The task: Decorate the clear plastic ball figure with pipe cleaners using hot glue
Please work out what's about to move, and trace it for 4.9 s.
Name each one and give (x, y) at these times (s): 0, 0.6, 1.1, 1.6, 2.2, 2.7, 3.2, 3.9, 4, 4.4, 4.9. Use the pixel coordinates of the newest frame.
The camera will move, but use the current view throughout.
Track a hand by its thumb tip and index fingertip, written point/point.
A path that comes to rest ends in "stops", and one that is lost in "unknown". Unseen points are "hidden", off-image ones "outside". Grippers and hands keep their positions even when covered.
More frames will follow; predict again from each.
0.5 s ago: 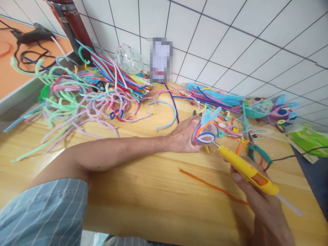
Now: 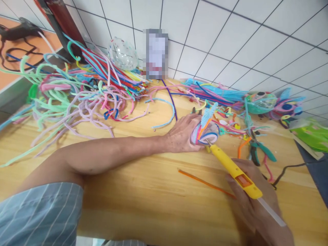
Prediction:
yellow hot glue gun: (235, 171) (231, 171) (231, 170) (230, 169) (231, 169) (231, 169) (233, 169) outside outside (319, 178) (308, 175)
left hand: (204, 148)/(206, 121) (205, 149)/(205, 121) (204, 149)/(205, 121) (203, 148)/(205, 120) (204, 148)/(206, 122) (204, 148)/(205, 122) (205, 149)/(206, 121) (201, 145)/(203, 123) (201, 145)/(203, 124) stops
right hand: (229, 175)/(227, 166) (228, 174)/(226, 167) (227, 173)/(225, 166) (227, 172)/(225, 166) (227, 173)/(226, 167) (227, 173)/(226, 167) (228, 172)/(227, 167) outside outside (305, 172)/(300, 173) (309, 188)/(312, 188)

